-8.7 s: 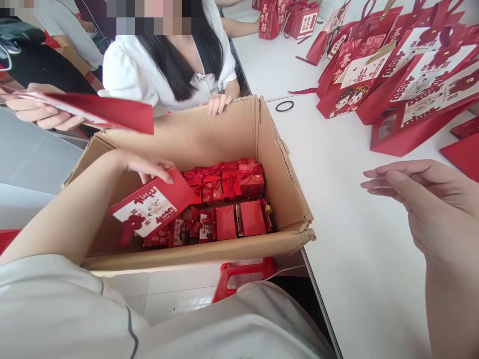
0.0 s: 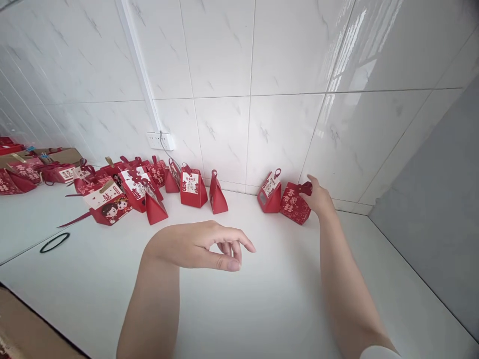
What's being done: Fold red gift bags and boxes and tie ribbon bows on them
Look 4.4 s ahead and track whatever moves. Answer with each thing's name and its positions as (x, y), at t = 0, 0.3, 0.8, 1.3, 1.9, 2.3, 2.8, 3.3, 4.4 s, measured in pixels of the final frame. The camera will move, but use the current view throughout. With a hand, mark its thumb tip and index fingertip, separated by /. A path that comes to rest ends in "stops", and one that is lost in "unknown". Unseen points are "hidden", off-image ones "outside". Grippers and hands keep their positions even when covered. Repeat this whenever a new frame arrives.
red floral gift box with gold characters: (296, 203) (288, 219) (243, 247) (250, 245) (255, 250) (257, 244) (258, 242) (259, 241) (262, 251)
left hand: (243, 268)/(256, 255) (238, 229)/(240, 222) (240, 227)/(235, 230) (251, 230)/(236, 229) (252, 234)/(249, 232) (260, 227)/(250, 229) (261, 231)/(248, 232) (265, 224)/(261, 222) (266, 244)/(263, 233)
right hand: (303, 194)/(309, 180) (299, 202)/(300, 204) (255, 225)/(246, 216) (258, 217)/(249, 213) (256, 218)/(255, 219) (262, 211)/(260, 214) (261, 212)/(260, 217) (265, 209)/(266, 213) (268, 226)/(271, 230)

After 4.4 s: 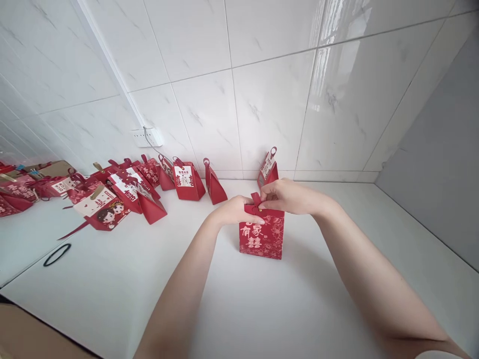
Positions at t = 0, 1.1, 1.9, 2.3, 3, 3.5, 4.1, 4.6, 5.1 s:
right hand: (264, 206)/(268, 209) (267, 202)/(275, 208) (261, 197)/(273, 203) (260, 203)/(276, 212) (272, 208)/(276, 210) (261, 206)/(265, 211) (253, 209)/(257, 213) (257, 206)/(262, 211) (271, 205)/(266, 208)

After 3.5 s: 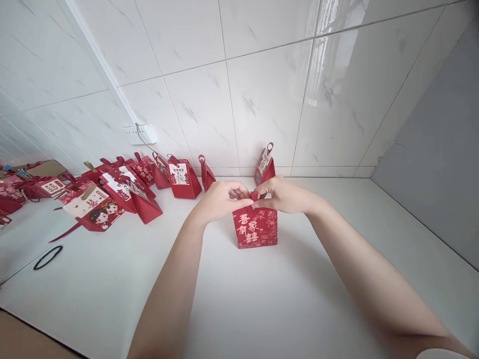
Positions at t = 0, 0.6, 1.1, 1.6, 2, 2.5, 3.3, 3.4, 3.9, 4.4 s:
red floral gift box with gold characters: (255, 225) (249, 228) (254, 223) (256, 223) (257, 223) (248, 214) (241, 194) (239, 189) stops
left hand: (253, 203)/(250, 201) (250, 198)/(246, 200) (250, 192)/(248, 193) (247, 195)/(247, 191) (248, 205)/(251, 205) (239, 195)/(234, 191) (231, 196)/(227, 206) (229, 193)/(228, 202) (229, 193)/(230, 199) (230, 197)/(226, 206)
right hand: (257, 203)/(261, 209) (249, 207)/(253, 211) (253, 204)/(258, 209) (267, 203)/(262, 206) (267, 200)/(261, 205) (256, 187)/(258, 179) (254, 191)/(259, 200) (252, 191)/(259, 200) (251, 192)/(257, 200) (254, 195)/(258, 201)

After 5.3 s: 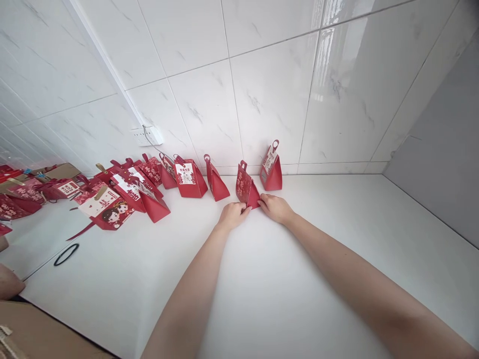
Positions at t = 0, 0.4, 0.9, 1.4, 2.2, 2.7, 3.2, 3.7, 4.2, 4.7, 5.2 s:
red floral gift box with gold characters: (247, 187) (249, 188) (247, 189) (246, 188) (242, 188) (239, 187) (249, 187) (248, 187) (252, 197) stops
left hand: (251, 208)/(244, 216) (247, 208)/(245, 216) (249, 209)/(245, 216) (248, 204)/(244, 206) (251, 216)/(249, 217) (230, 193)/(227, 194) (241, 201)/(239, 201) (244, 206)/(239, 207) (237, 194)/(235, 190) (251, 209)/(244, 192) (249, 206)/(244, 192)
right hand: (259, 201)/(261, 204) (258, 204)/(259, 206) (257, 205)/(262, 208) (257, 201)/(260, 202) (261, 199)/(261, 198) (255, 201)/(254, 197) (266, 194)/(265, 195) (265, 195)/(265, 198) (272, 186)/(267, 186) (258, 203)/(258, 192) (259, 204)/(258, 191)

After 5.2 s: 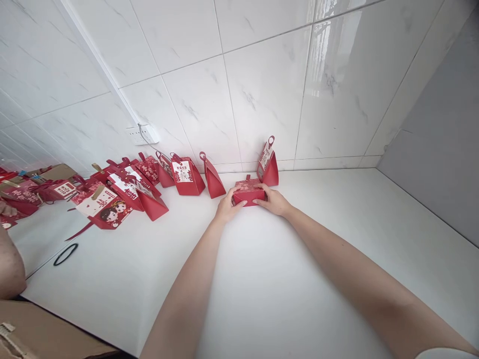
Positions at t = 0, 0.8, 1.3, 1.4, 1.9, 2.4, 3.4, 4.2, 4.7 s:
red floral gift box with gold characters: (249, 192) (249, 192) (244, 182) (246, 184) (244, 184) (245, 183) (248, 186) stops
left hand: (246, 203)/(241, 188) (235, 191)/(239, 187) (232, 192)/(232, 184) (229, 189)/(236, 185) (244, 196)/(235, 183) (248, 200)/(235, 180) (250, 204)/(238, 181) (251, 205)/(241, 182) (251, 208)/(242, 183)
right hand: (256, 200)/(255, 188) (256, 201)/(255, 188) (256, 193)/(249, 184) (253, 195)/(244, 187) (249, 198)/(252, 190) (256, 194)/(256, 196) (258, 195)/(260, 199) stops

